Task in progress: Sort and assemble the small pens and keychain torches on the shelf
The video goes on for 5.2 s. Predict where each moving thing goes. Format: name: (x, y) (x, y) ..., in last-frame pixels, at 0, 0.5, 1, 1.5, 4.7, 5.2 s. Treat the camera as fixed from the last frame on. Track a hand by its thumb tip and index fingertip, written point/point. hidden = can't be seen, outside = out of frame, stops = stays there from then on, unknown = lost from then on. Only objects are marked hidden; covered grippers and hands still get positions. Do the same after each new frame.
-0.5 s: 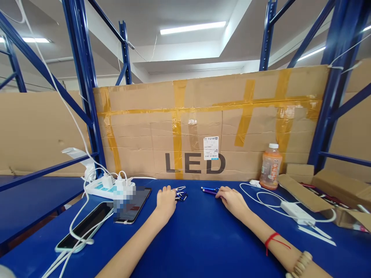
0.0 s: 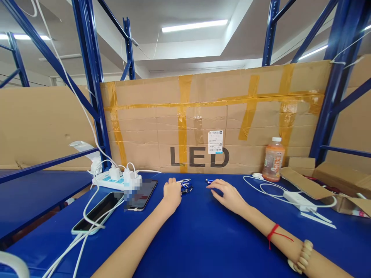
black pen torch: (184, 192) (202, 192) (206, 187) (204, 184) hidden (213, 193)
left hand: (180, 192)/(179, 190) (202, 194)/(206, 192) (206, 186)/(205, 190) (200, 183)/(203, 184) (236, 210)/(240, 214) (196, 182)/(203, 187)
right hand: (211, 190)/(206, 189) (204, 193)/(204, 199) (206, 190)/(207, 190) (202, 182)/(203, 191) (209, 198)/(210, 198) (205, 194)/(205, 195)

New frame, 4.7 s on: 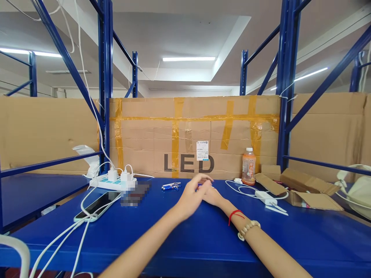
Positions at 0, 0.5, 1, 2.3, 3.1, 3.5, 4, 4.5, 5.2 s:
blue pen torch: (169, 188) (169, 188) (169, 188) (176, 187) (188, 185) (190, 186) (198, 189) (196, 193) (196, 194)
left hand: (206, 186)/(211, 192) (184, 179)/(190, 184) (182, 179)/(191, 185) (171, 190)/(170, 186) (186, 183)/(187, 182) (189, 184)/(191, 183) (187, 183)/(187, 185) (181, 180)/(186, 185) (181, 181)/(186, 186)
right hand: (194, 193)/(195, 194) (191, 189)/(191, 191) (191, 191)/(194, 195) (208, 189)/(202, 191) (198, 189)/(192, 184) (190, 186)/(190, 192) (191, 189)/(191, 193) (190, 192)/(190, 196) (189, 194)/(191, 200)

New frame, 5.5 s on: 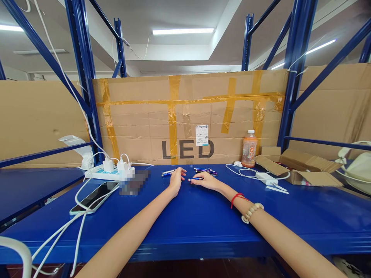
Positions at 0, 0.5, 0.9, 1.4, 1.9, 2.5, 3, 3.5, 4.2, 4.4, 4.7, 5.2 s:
blue pen torch: (197, 179) (196, 180) (196, 180) (196, 180) (196, 179) (197, 180) (196, 180) (196, 179) (201, 173) hidden hidden hidden
blue pen torch: (168, 175) (168, 175) (168, 175) (168, 175) (168, 175) (168, 175) (168, 175) (175, 176) (186, 178) (190, 178) stops
left hand: (181, 168)/(186, 172) (181, 168)/(186, 172) (182, 169)/(186, 173) (183, 170)/(187, 173) (183, 170)/(187, 173) (183, 170)/(188, 174) (184, 171)/(188, 174) (176, 176)/(174, 172) (177, 177)/(177, 174) (191, 181)/(192, 180) (192, 176)/(193, 176) (188, 171)/(190, 173)
right hand: (190, 180)/(191, 185) (190, 182)/(192, 186) (190, 182)/(190, 185) (190, 182)/(190, 185) (190, 180)/(190, 184) (190, 179)/(191, 185) (190, 180)/(190, 185) (196, 175)/(194, 179) (206, 176)/(199, 170) (199, 181)/(192, 173) (192, 181)/(190, 180) (191, 179)/(195, 182)

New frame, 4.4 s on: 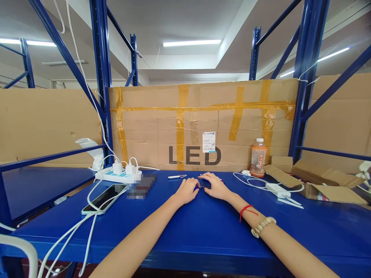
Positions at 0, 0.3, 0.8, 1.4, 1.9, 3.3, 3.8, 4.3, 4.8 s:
left hand: (197, 188)/(199, 188) (199, 182)/(200, 183) (195, 178)/(197, 179) (193, 177)/(195, 178) (195, 180)/(197, 181) (194, 183)/(198, 181) (195, 177)/(200, 176) (187, 171)/(195, 175) (188, 172)/(196, 177)
right hand: (206, 188)/(198, 180) (199, 188)/(196, 187) (198, 186)/(202, 189) (206, 188)/(200, 186) (196, 188)/(197, 191) (198, 184)/(202, 189) (196, 179)/(202, 190) (194, 184)/(196, 191) (195, 186)/(198, 192)

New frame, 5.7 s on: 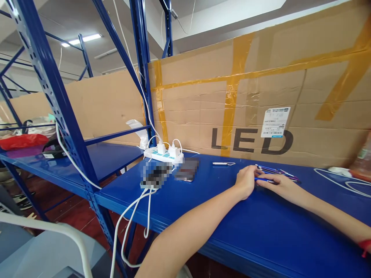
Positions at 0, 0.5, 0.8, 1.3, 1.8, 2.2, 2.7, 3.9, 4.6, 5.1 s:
left hand: (254, 167)/(266, 173) (254, 169)/(268, 174) (256, 170)/(269, 174) (257, 171)/(268, 172) (255, 168)/(268, 173) (250, 160)/(268, 174) (255, 159)/(273, 173) (241, 162)/(246, 165) (241, 164)/(248, 168) (245, 166)/(252, 171)
right hand: (255, 181)/(252, 184) (256, 184)/(255, 185) (257, 186)/(256, 186) (260, 188)/(262, 187) (254, 180)/(250, 182) (255, 179)/(245, 176) (259, 178)/(252, 178) (261, 178)/(254, 179) (261, 176)/(264, 187) (257, 182)/(259, 190)

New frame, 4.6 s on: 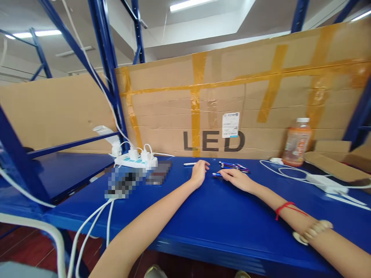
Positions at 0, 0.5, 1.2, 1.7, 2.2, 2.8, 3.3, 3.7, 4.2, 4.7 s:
blue pen torch: (219, 175) (224, 177) (221, 174) (222, 174) (222, 174) (225, 171) (232, 169) hidden hidden hidden
silver keychain torch: (190, 164) (190, 164) (190, 164) (190, 164) (190, 164) (199, 162) (200, 163) (212, 170) (218, 173) (222, 174)
left hand: (204, 163)/(210, 166) (206, 165)/(212, 168) (203, 162)/(210, 165) (206, 162)/(212, 166) (206, 162)/(212, 166) (198, 165)/(200, 161) (198, 167)/(198, 166) (208, 169)/(211, 170) (219, 173)/(219, 175) (220, 174)/(218, 175)
right hand: (218, 171)/(223, 181) (216, 177)/(219, 184) (218, 171)/(222, 181) (216, 174)/(217, 180) (218, 174)/(216, 177) (227, 173)/(221, 167) (238, 172)/(228, 170) (224, 175)/(217, 167) (219, 175)/(218, 177) (220, 176)/(222, 177)

